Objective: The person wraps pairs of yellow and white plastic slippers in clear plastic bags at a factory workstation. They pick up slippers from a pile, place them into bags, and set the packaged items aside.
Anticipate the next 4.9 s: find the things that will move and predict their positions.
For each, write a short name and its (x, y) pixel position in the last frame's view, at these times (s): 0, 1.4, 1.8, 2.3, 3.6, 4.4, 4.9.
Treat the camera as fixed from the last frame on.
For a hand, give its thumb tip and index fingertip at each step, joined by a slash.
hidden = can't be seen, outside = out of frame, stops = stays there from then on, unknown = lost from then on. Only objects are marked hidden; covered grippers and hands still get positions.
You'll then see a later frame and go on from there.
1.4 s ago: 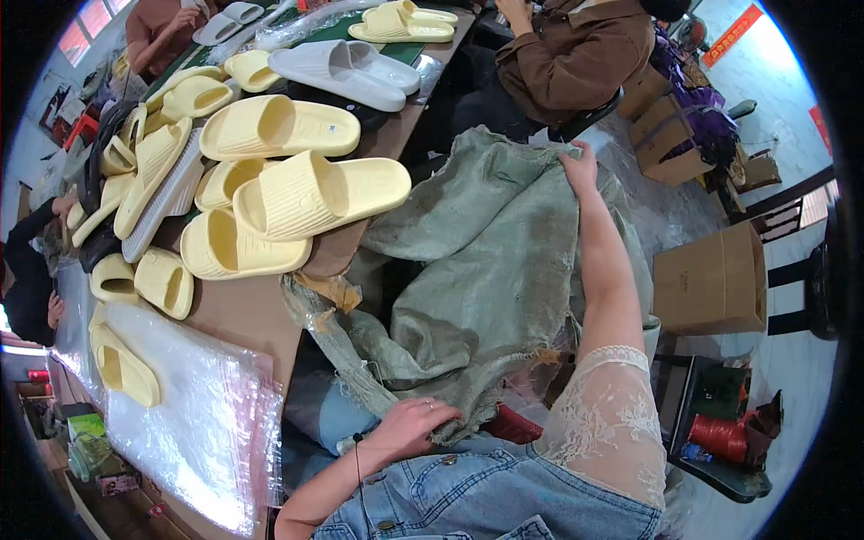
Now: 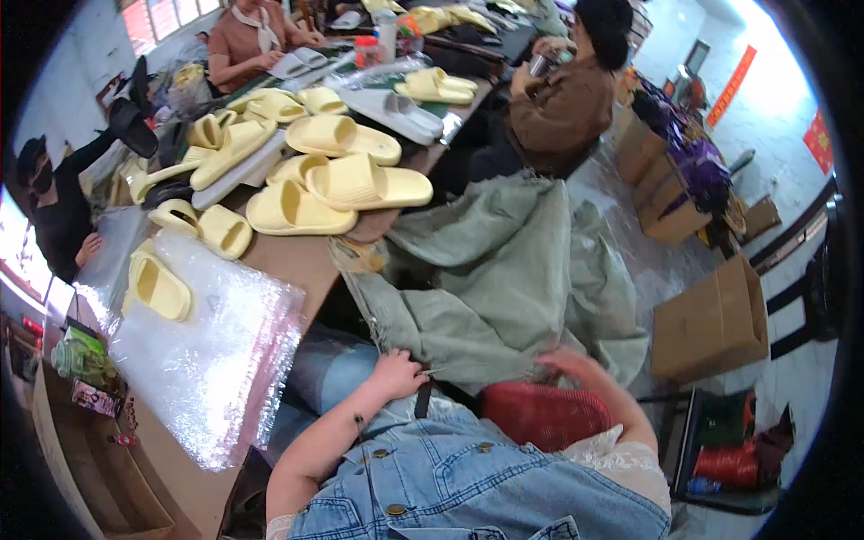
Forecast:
green woven sack: (486, 283) (485, 262) (470, 275) (369, 360) stops
pair of yellow slippers: (358, 165) (358, 165) (358, 165) (345, 171) (310, 182) (228, 316) (288, 322)
left hand: (424, 381)/(419, 368) (424, 379)/(428, 357) (417, 369)/(420, 344) (238, 383)/(206, 355) (246, 387)/(212, 362) (251, 378)/(218, 359) (250, 388)/(218, 362)
right hand: (536, 358)/(536, 351) (427, 208)/(424, 211) (455, 200)/(459, 192) (291, 230)/(285, 226) (308, 162)/(298, 156) (207, 318)/(209, 301) (276, 315)/(263, 303)

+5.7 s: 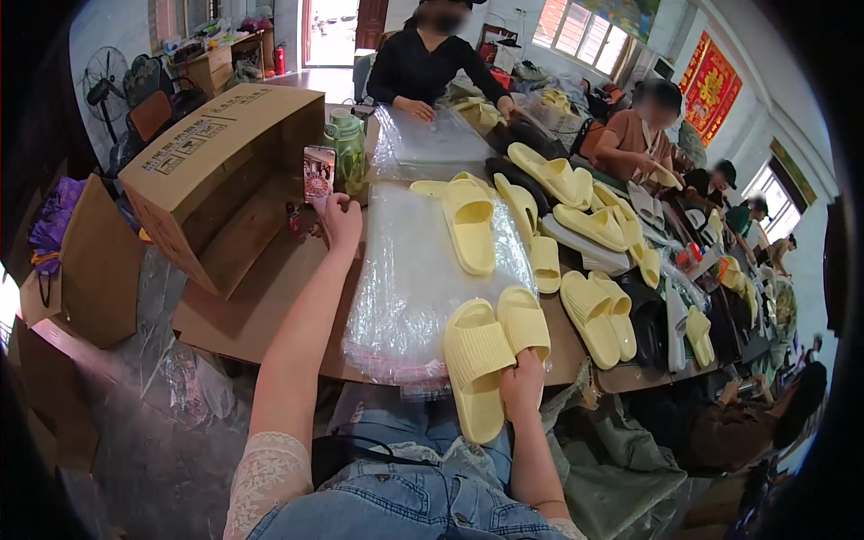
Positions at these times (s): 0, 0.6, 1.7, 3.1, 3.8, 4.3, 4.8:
pair of yellow slippers: (494, 354) (493, 354) (547, 406) (494, 366) (490, 365) (518, 336) (591, 418)
clear plastic bag: (425, 283) (425, 283) (453, 297) (516, 346) (509, 353) (533, 343) (586, 421)
left hand: (353, 204)/(347, 200) (352, 192)/(350, 188) (431, 335)/(439, 317) (453, 423)/(488, 413) (484, 402)/(507, 387) (483, 456)/(510, 446) (475, 436)/(485, 429)
right hand: (508, 362)/(512, 350) (508, 365)/(513, 353) (556, 397)/(549, 379) (498, 380)/(507, 380) (475, 384)/(486, 384) (509, 342)/(519, 343) (584, 427)/(585, 430)

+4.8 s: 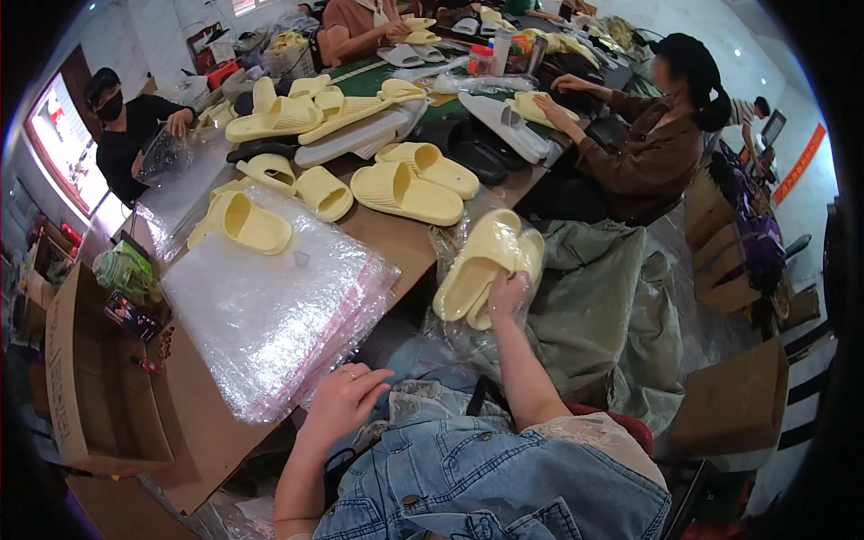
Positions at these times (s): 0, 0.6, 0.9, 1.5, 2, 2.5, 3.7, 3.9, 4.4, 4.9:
pair of yellow slippers: (489, 267) (516, 272) (496, 279) stops
pair of yellow slippers: (413, 184) (413, 184) (413, 184) (419, 184) (415, 203) (420, 205) (312, 342) (295, 344) (309, 289) (292, 274)
clear plastic bag: (486, 274) (513, 278) (496, 280) stops
clear plastic bag: (277, 300) (277, 300) (277, 300) (277, 300) (277, 300) (292, 284) (290, 307) (281, 311) (323, 258) (324, 282)
left hand: (386, 389)/(388, 376) (294, 356)/(297, 345) (282, 346)/(274, 330) (308, 348)/(285, 325) (312, 351)/(286, 324) (299, 345)/(287, 325) (331, 357)/(328, 346) (354, 376)/(350, 363) (373, 405)/(374, 393) (369, 395)/(371, 386)
right hand: (502, 271)/(507, 272) (510, 272)/(515, 273) (507, 233)/(508, 230) (408, 182)/(425, 171) (412, 194)/(429, 196) (430, 202)/(445, 209) (323, 344)/(336, 331) (316, 340)/(329, 333) (338, 319)/(344, 299) (293, 279)/(311, 277)

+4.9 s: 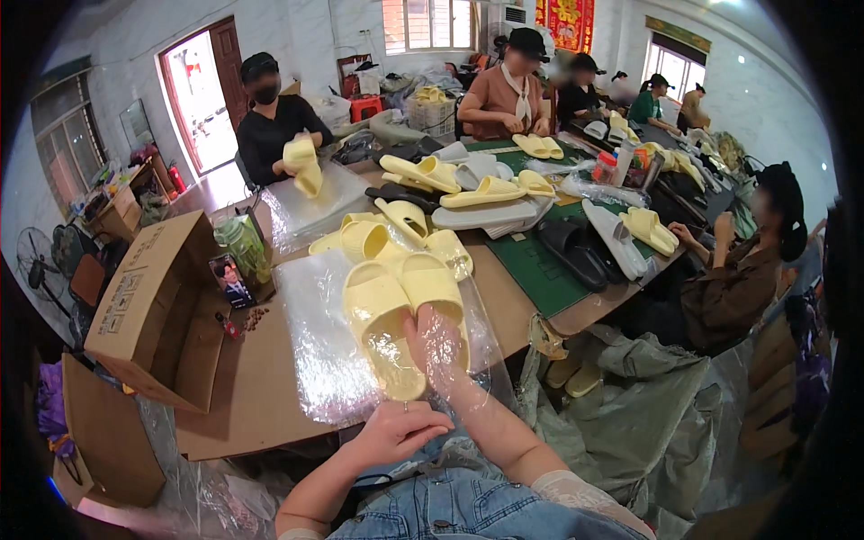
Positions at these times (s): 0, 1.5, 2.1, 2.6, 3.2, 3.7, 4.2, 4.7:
left hand: (441, 431)/(446, 424) (356, 327)/(357, 318) (274, 323)/(269, 316) (272, 321)/(265, 312) (270, 324)/(266, 315) (265, 325)/(267, 318) (262, 326)/(262, 323) (270, 321)/(267, 322)

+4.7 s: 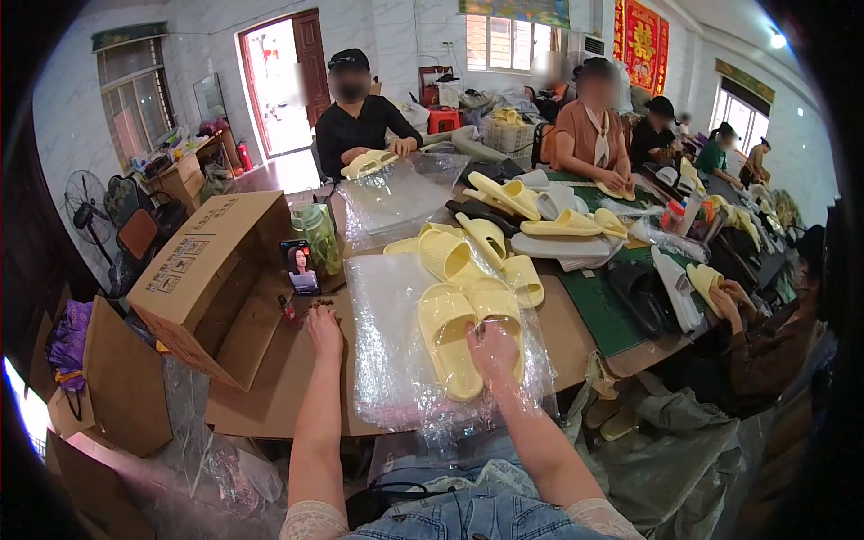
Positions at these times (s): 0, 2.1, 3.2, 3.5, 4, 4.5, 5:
left hand: (331, 311)/(326, 312) (339, 313)/(336, 310) (337, 313)/(334, 310) (338, 313)/(334, 310) (337, 315)/(334, 310) (328, 304)/(328, 302) (396, 343)/(406, 337)

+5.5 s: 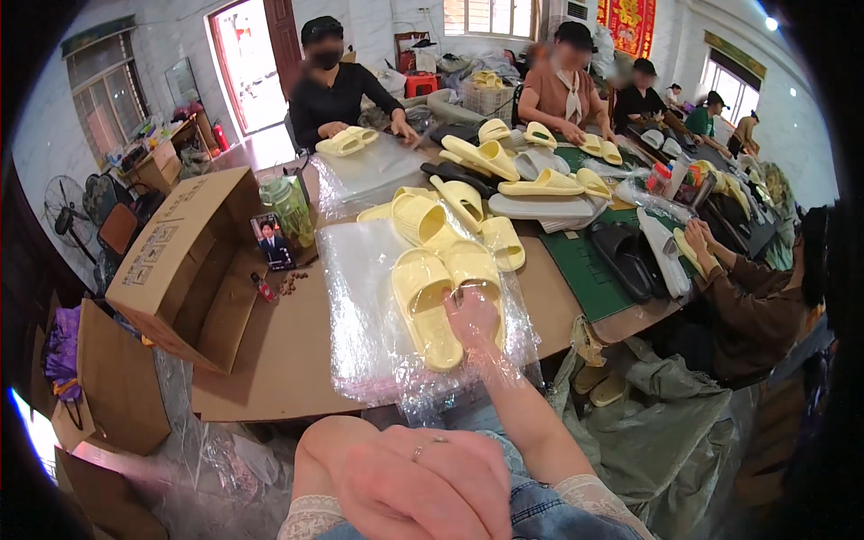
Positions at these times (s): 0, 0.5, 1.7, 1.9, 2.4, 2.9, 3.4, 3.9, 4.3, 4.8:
left hand: outside outside (422, 289)/(426, 274) stops

